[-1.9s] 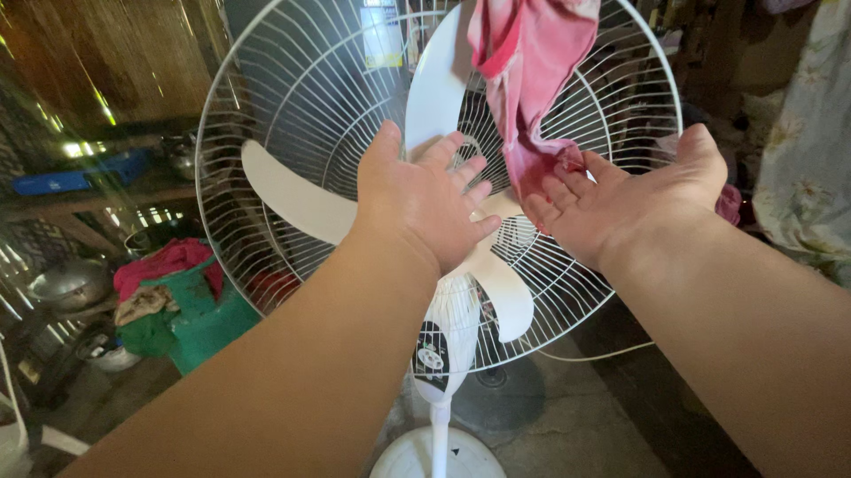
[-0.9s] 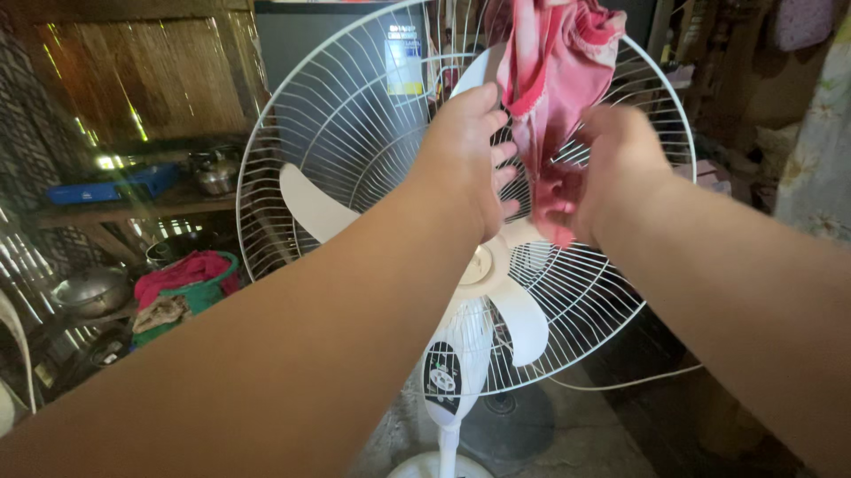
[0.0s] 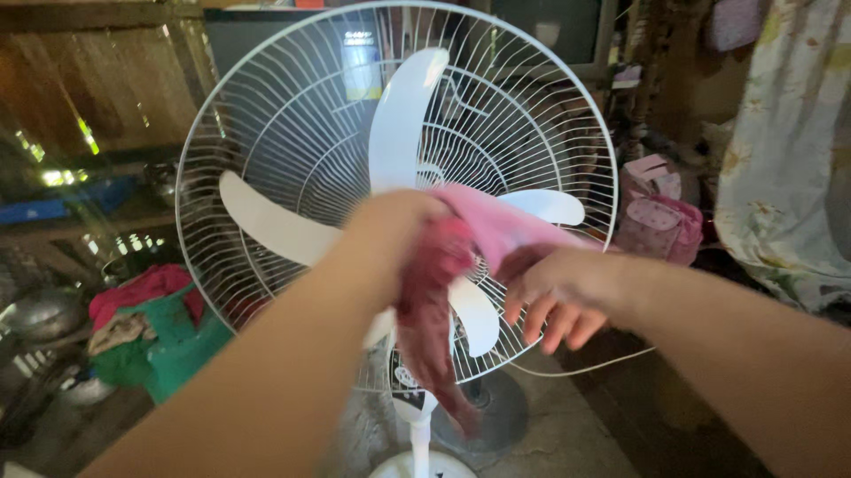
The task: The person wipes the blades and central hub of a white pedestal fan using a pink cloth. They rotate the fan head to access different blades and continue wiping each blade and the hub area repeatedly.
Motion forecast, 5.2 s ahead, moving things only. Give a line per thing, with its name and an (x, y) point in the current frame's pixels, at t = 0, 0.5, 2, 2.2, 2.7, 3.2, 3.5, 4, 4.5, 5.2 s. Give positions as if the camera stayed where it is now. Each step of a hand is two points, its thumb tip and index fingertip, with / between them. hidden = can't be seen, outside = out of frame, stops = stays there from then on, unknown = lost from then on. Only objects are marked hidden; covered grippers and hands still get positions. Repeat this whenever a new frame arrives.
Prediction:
pink cloth: (452, 266) (312, 198) (335, 107) (343, 185) (352, 171) (357, 122) (353, 219) (327, 35) (372, 105) (354, 141)
white pedestal fan: (415, 259) (415, 259) (371, 260) (374, 257) (370, 254) (368, 273) (369, 274) (378, 262) (369, 261) (375, 248)
left hand: (449, 205)/(465, 205) (335, 150)/(341, 135) (334, 120)/(324, 117) (343, 195)/(318, 190) (313, 145)/(294, 117) (347, 57)/(334, 32) (313, 180)/(293, 159) (349, 118)/(331, 79) (383, 114)/(379, 79) (362, 126)/(344, 73)
right hand: (507, 295)/(504, 319) (464, 158)/(453, 170) (340, 133)/(299, 172) (348, 123)/(289, 144) (347, 123)/(286, 116) (333, 134)/(279, 136) (334, 137)/(276, 146) (354, 127)/(296, 188) (354, 113)/(304, 183) (367, 122)/(321, 193)

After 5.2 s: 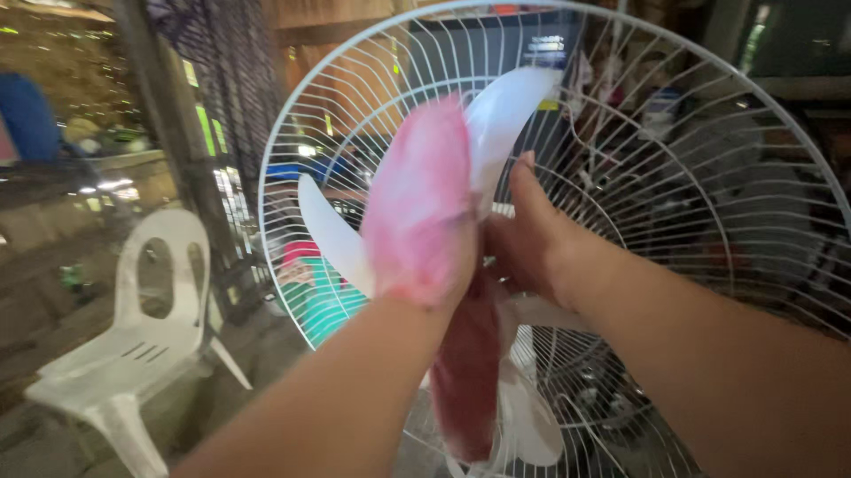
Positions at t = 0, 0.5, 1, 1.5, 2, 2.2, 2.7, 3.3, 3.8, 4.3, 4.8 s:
pink cloth: (428, 219) (465, 209) (452, 274) (298, 247) (268, 315) (257, 345) outside outside outside (513, 434) (526, 223)
white pedestal fan: (472, 319) (497, 341) (482, 336) (548, 329) (476, 311) (499, 314) (585, 369) (578, 410) (639, 429) (594, 436) (569, 440)
left hand: (489, 175)/(480, 111) (508, 139)/(509, 119) (474, 255)/(475, 237) (294, 211)/(308, 213) (243, 238)/(241, 228) (221, 267)/(219, 264) (226, 383)/(219, 379) outside/(141, 452) outside (496, 337)/(468, 334) (631, 50)/(561, 60)
right hand: (512, 163)/(443, 232) (544, 191)/(493, 229) (548, 215)/(526, 242) (785, 380)/(797, 427) (823, 342)/(776, 374) (831, 303)/(769, 330) (839, 296)/(791, 329) (760, 322)/(754, 346) (784, 283)/(828, 242) (577, 237)/(558, 265) (527, 249)/(486, 298)

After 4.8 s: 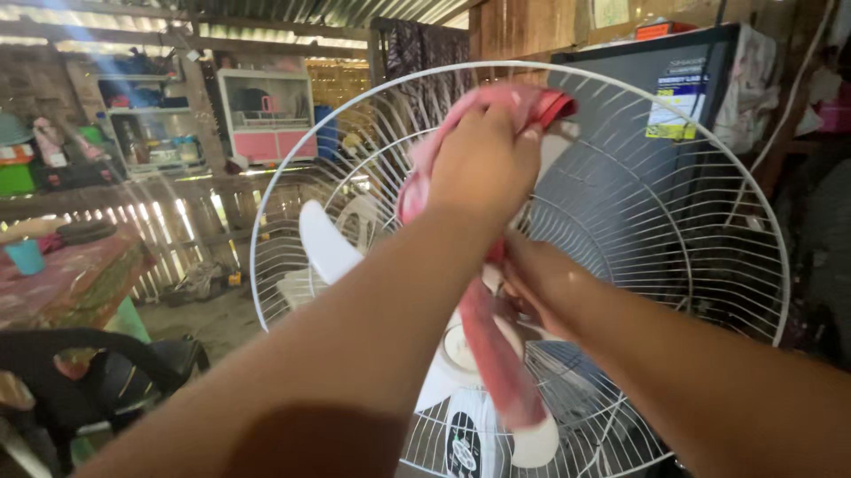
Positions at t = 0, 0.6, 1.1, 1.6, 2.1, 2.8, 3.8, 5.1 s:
pink cloth: (472, 212) (477, 217) (439, 266) (453, 317) (433, 299) (368, 246) (511, 276) (422, 225)
white pedestal fan: (479, 339) (492, 340) (503, 350) (513, 347) (516, 356) (498, 342) (492, 350) (507, 359)
left hand: (530, 128)/(508, 130) (514, 97)/(524, 86) (424, 214)/(423, 200) (428, 227)/(410, 203) (408, 250)/(407, 256) (378, 236)/(371, 226) (500, 203)/(508, 196) (455, 267)/(456, 246)
right hand: (490, 232)/(469, 258) (468, 226)/(457, 234) (455, 266)/(465, 257) (454, 266)/(473, 262) (452, 318)/(473, 286) (658, 228)/(652, 237) (527, 209)/(474, 227) (453, 297)/(436, 274)

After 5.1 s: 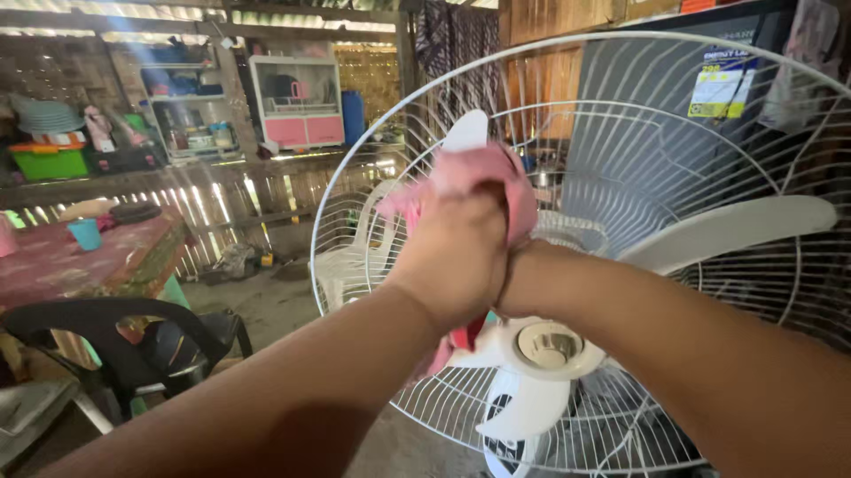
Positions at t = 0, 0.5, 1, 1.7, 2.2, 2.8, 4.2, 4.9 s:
pink cloth: (472, 199) (490, 261) (495, 231) (522, 291) (550, 277) (547, 311) (584, 239) (631, 237)
white pedestal fan: (547, 340) (567, 339) (570, 345) (579, 333) (543, 328) (552, 334) (557, 308) (567, 305)
left hand: (505, 243)/(506, 223) (497, 252)/(498, 240) (483, 230)/(489, 218) (507, 259)/(495, 233) (542, 248)/(559, 222) (549, 343)/(547, 297) (592, 216)/(595, 191) (682, 210)/(666, 216)
right hand: (493, 276)/(474, 253) (529, 289)/(518, 267) (506, 290)/(497, 259) (538, 279)/(533, 248) (548, 291)/(535, 264) (583, 296)/(566, 299) (590, 288)/(581, 305) (571, 263)/(557, 267)

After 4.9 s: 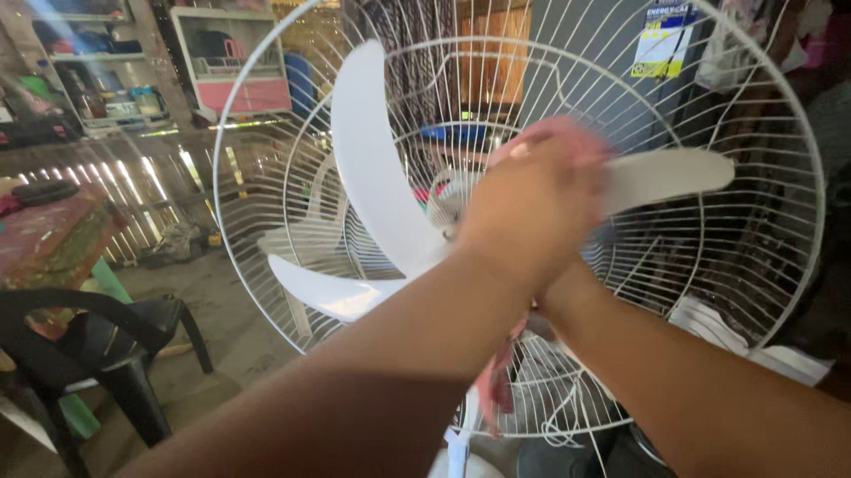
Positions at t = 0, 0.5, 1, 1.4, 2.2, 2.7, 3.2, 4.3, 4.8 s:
pink cloth: (539, 199) (523, 281) (418, 220) (465, 261) (519, 155) (473, 196) (468, 198) (478, 236) (374, 275)
white pedestal fan: (492, 272) (488, 281) (475, 285) (471, 284) (465, 299) (467, 287) (464, 298) (478, 291) (456, 279)
left hand: (582, 169)/(571, 176) (556, 175)/(555, 199) (373, 130)/(379, 121) (447, 170)/(449, 168) outside/(613, 38) (508, 66)/(512, 57) (544, 19)/(540, 29) (488, 148)/(499, 150) (345, 227)/(356, 217)
right hand: (494, 229)/(482, 234) (511, 246)/(497, 243) (513, 252)/(504, 265) (535, 165)/(551, 161) (480, 179)/(459, 202) (463, 171)/(460, 180) (430, 154)/(435, 148) (476, 242)/(457, 211) (479, 241)/(490, 244)

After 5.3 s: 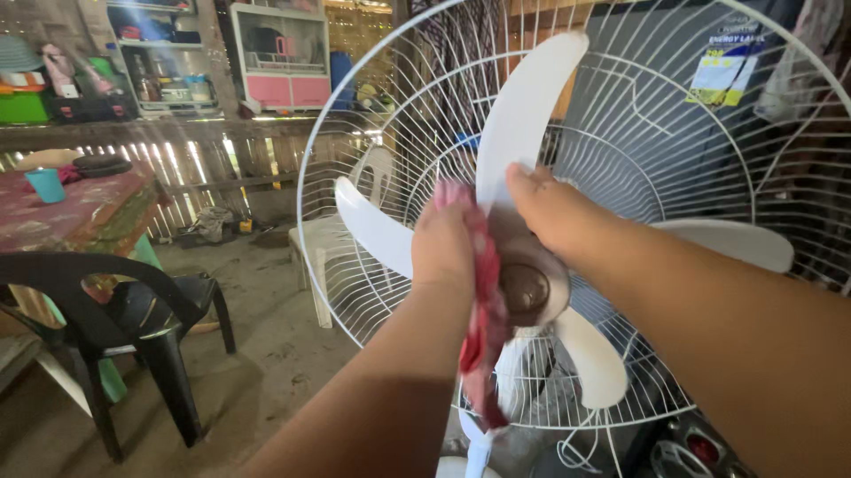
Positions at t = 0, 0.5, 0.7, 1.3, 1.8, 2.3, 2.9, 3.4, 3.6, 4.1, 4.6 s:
pink cloth: (479, 292) (488, 256) (496, 282) (444, 136) (441, 271) (419, 296) (434, 285) (437, 246) (456, 246) (514, 121) (533, 304)
white pedestal fan: (519, 285) (520, 292) (526, 287) (533, 296) (528, 296) (529, 287) (517, 301) (512, 297) (516, 297) (505, 297) (515, 294)
left hand: (462, 197)/(465, 191) (457, 193)/(473, 193) (471, 135)/(466, 135) (474, 183)/(458, 150) (473, 179)/(464, 167) (443, 222)/(449, 203) (466, 201)/(461, 172) (433, 128)/(457, 144) (486, 112)/(516, 117) (514, 4)/(572, 54) (540, 150)/(534, 149)
right hand: (504, 168)/(499, 168) (495, 162)/(488, 183) (491, 142)/(474, 169) (438, 221)/(453, 214) (468, 254)/(478, 243) (470, 257)/(477, 242) (475, 251)/(480, 229) (491, 248)/(481, 228) (499, 250)/(493, 248) (524, 248)/(541, 263) (540, 273)/(542, 270)

